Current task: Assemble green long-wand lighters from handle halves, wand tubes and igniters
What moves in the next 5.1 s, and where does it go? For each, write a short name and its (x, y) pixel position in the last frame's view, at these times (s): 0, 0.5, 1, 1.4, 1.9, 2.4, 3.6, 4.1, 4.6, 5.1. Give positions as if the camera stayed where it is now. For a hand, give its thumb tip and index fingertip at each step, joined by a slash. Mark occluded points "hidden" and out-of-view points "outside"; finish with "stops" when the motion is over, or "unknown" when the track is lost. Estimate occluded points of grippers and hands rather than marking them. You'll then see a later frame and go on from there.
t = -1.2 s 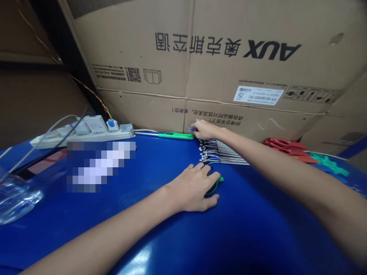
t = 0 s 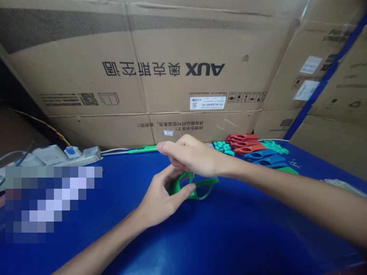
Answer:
small purple-handled screwdriver: (221, 139) (216, 163) (221, 177) (214, 183) (219, 197) (220, 198) (220, 195) (221, 185) (219, 165) (221, 165)
green lighter handle half, full grip: (182, 183) (183, 182) (209, 210) (209, 212) (206, 211) (206, 211) (207, 209) stops
left hand: (196, 185)/(195, 169) (179, 177)/(177, 167) (196, 215)/(200, 209) (191, 207)/(194, 204) (187, 205)/(189, 207) (187, 204)/(190, 207) (176, 211)/(180, 207) (176, 208)/(179, 207) (177, 209)/(179, 210) (179, 209)/(179, 210)
right hand: (154, 148)/(186, 159) (202, 180)/(215, 175) (219, 184)/(215, 185) (211, 186)/(206, 188) (219, 207)/(218, 207) (221, 203)/(220, 206) (224, 200)/(226, 201) (220, 190)/(216, 192) (222, 168)/(214, 162) (233, 155)/(230, 155)

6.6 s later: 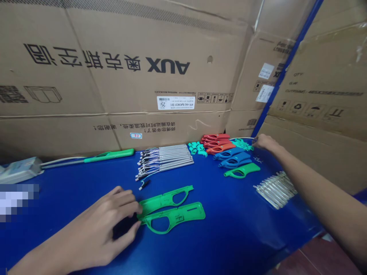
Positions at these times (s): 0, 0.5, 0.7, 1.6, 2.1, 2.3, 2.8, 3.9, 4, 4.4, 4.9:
small purple-handled screwdriver: (255, 140) (258, 132) (235, 139) (180, 198) (176, 201) (176, 200) (173, 203) (191, 180) stops
teal plastic trigger: hidden (250, 136) (215, 146) (161, 214) (164, 218) (165, 223) (164, 226) (163, 216) (164, 217) (169, 214) (168, 218)
left hand: (137, 220)/(141, 221) (140, 220)/(138, 226) (142, 226)/(138, 217) (153, 222)/(159, 217) (154, 224)/(160, 227) (155, 228)/(159, 226) (160, 231)/(162, 220) (154, 217)/(161, 215) (155, 218)/(162, 217) (155, 237)/(158, 218) (153, 230)/(152, 224)
right hand: (250, 144)/(253, 143) (249, 135)/(250, 134) (218, 148)/(214, 144) (164, 222)/(165, 212) (164, 213)/(161, 207) (162, 214)/(162, 201) (158, 218)/(164, 204) (170, 232)/(159, 215) (168, 225)/(161, 217) (174, 218)/(168, 217) (174, 222)/(171, 223)

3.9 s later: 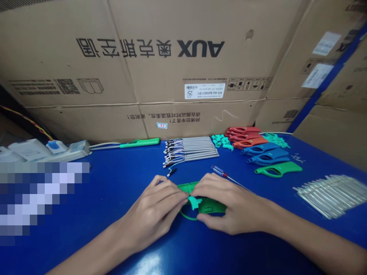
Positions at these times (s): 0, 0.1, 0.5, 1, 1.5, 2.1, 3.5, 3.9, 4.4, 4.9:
left hand: (186, 202)/(193, 201) (187, 203)/(194, 203) (186, 220)/(188, 203) (184, 214)/(182, 208) stops
right hand: (202, 218)/(191, 201) (200, 212)/(192, 203) (205, 206)/(197, 204) (204, 210)/(201, 210) (204, 212)/(201, 212) (207, 211)/(202, 214) (203, 210)/(199, 215) (203, 210)/(199, 214) (205, 215)/(197, 216) (206, 218)/(203, 219)

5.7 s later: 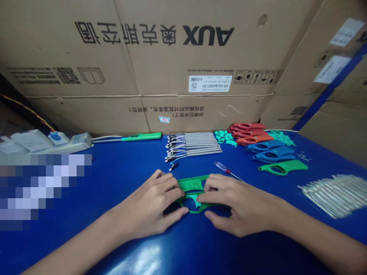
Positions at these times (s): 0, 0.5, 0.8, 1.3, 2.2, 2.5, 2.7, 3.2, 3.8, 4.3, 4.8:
metal wand tube with wired igniter: (198, 154) (198, 154) (198, 154) (195, 158) (180, 181) (176, 169) (180, 168) (177, 170) (201, 216) (181, 185) (174, 178)
left hand: (187, 208)/(184, 201) (168, 173)/(165, 173) (171, 173)/(170, 172) (168, 170)/(168, 172) (176, 184)/(177, 188) (169, 182)/(173, 183) (158, 177)/(166, 175) (162, 173)/(171, 167) (173, 180)/(181, 168) (177, 185)/(184, 182) (172, 181)/(175, 178)
right hand: (208, 214)/(199, 210) (209, 203)/(198, 198) (208, 204)/(199, 201) (210, 197)/(200, 193) (190, 178)/(185, 177) (197, 165)/(191, 165) (204, 156)/(196, 157) (209, 157)/(201, 154) (203, 181)/(193, 178) (205, 178)/(197, 170) (209, 196)/(203, 176)

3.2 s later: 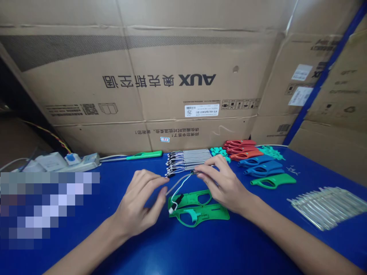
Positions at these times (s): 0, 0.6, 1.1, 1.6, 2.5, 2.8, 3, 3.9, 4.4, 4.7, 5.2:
metal wand tube with wired igniter: (175, 186) (194, 225) (178, 199) (172, 193) (171, 199) (172, 203) (172, 205) (170, 200) (167, 209) (169, 212) (170, 212)
left hand: (162, 188)/(170, 182) (171, 195)/(178, 183) (174, 199)/(181, 196) (170, 196)/(174, 193) (170, 201)/(176, 197) (176, 207)/(180, 202) (178, 207)/(182, 204) (175, 199)/(179, 196) (176, 206)/(179, 206) (179, 210)/(183, 208) (180, 211)/(183, 209)
right hand: (201, 173)/(195, 171) (195, 194)/(186, 191) (198, 192)/(191, 185) (204, 210)/(197, 190) (203, 200)/(196, 193) (199, 203)/(195, 198) (200, 203)/(194, 198) (201, 210)/(203, 211) (207, 209)/(204, 213) (210, 213)/(207, 219) (214, 216)/(212, 221)

